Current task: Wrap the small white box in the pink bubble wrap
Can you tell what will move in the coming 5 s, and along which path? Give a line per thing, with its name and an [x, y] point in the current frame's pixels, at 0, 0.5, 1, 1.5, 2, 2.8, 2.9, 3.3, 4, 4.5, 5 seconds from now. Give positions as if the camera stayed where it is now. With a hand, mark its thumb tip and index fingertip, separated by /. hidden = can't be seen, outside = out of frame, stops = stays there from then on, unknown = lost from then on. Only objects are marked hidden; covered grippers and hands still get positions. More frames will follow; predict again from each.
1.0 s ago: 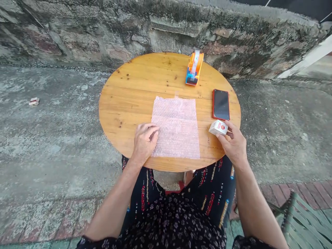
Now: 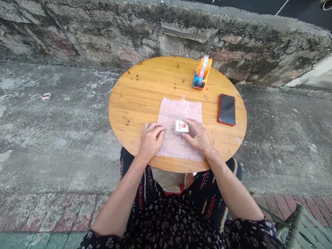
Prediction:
right hand: [183, 134]/[181, 121] [184, 136]/[184, 120] [184, 136]/[185, 119] [185, 133]/[185, 119] [184, 134]/[184, 120] [184, 134]/[184, 120] [183, 134]/[184, 121] [183, 134]/[184, 121] [183, 134]/[185, 121] [187, 133]/[191, 119] [188, 157]/[185, 159]

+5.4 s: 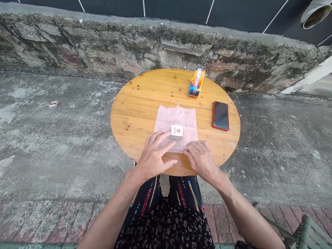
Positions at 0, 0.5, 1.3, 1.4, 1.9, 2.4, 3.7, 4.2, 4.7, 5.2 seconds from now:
small white box with red logo: [177, 132] [177, 132] [177, 132] [177, 132] [177, 131] [177, 130] [178, 138] stops
left hand: [175, 157]/[176, 145] [172, 131]/[174, 131] [173, 131]/[175, 132] [174, 135]/[176, 137] [169, 147]/[172, 148] [169, 146]/[171, 147] [174, 135]/[174, 135] [172, 135]/[173, 132] [174, 133]/[176, 128] [173, 135]/[176, 130]
right hand: [186, 150]/[185, 154] [191, 134]/[189, 133] [205, 116]/[198, 120] [204, 115]/[200, 117] [180, 135]/[174, 124] [180, 135]/[174, 123] [193, 135]/[192, 130] [194, 132]/[194, 127] [192, 132]/[190, 123] [185, 133]/[183, 125]

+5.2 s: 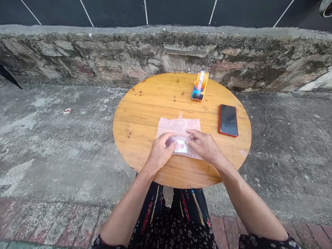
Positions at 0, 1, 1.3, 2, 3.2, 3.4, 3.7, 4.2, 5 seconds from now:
left hand: [174, 143]/[177, 137] [174, 141]/[176, 143] [169, 142]/[169, 143] [158, 152]/[158, 152] [168, 143]/[169, 142] [168, 143]/[169, 143] [167, 143]/[168, 141] [169, 141]/[169, 143] [177, 146]/[174, 143]
right hand: [188, 141]/[185, 132] [186, 142]/[183, 139] [180, 149]/[178, 148] stops

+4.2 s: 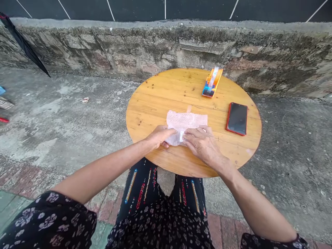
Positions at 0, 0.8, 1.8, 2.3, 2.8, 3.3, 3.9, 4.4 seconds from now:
small white box with red logo: [183, 137] [183, 136] hidden hidden [190, 139] stops
pink bubble wrap sheet: [185, 128] [188, 128] [193, 128] [194, 128] [194, 129] [195, 132] [194, 130] [193, 130]
left hand: [176, 132]/[176, 134] [183, 137]/[180, 135] [181, 133]/[182, 134] [184, 136]/[189, 140] [186, 142]/[189, 143] stops
right hand: [185, 140]/[183, 140] [185, 141]/[183, 140] [184, 141]/[184, 141] [187, 140]/[187, 135] [200, 144]/[197, 135] [210, 143]/[209, 142] [203, 139]/[210, 145] [205, 144]/[207, 139]

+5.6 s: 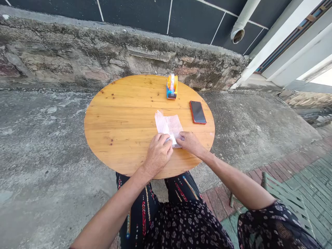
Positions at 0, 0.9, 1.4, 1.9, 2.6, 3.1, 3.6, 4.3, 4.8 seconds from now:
right hand: [177, 140]/[183, 142] [176, 141]/[173, 138] [175, 144]/[170, 139] [179, 146]/[170, 132] [175, 143]/[165, 135] [181, 138]/[175, 135] [180, 137]/[175, 133] [176, 129]/[172, 132] [171, 130]/[167, 133]

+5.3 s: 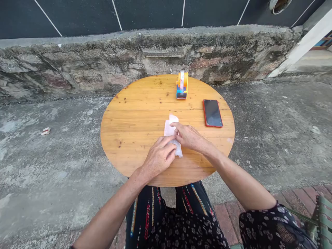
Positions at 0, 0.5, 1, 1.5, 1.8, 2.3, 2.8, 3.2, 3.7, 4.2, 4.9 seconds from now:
pink bubble wrap sheet: [173, 135] [173, 135] [173, 135] [173, 135] [173, 140] [172, 146] [171, 147] [171, 148] [170, 147] stops
left hand: [173, 149]/[176, 152] [173, 149]/[177, 152] [172, 150]/[176, 151] [172, 149]/[176, 151] [172, 153]/[176, 154] [171, 155]/[174, 158] [167, 142]/[167, 147] [170, 144]/[166, 149] [166, 146]/[164, 149] [168, 147]/[164, 149] [164, 160]/[167, 152]
right hand: [179, 136]/[170, 127] [180, 145]/[174, 137] [176, 153]/[173, 139] [176, 151]/[172, 141] [176, 155]/[173, 147] [173, 163]/[172, 153] [173, 164]/[172, 152] [173, 164]/[171, 153] [173, 160]/[171, 151] [172, 158]/[171, 152] [170, 156]/[174, 153]

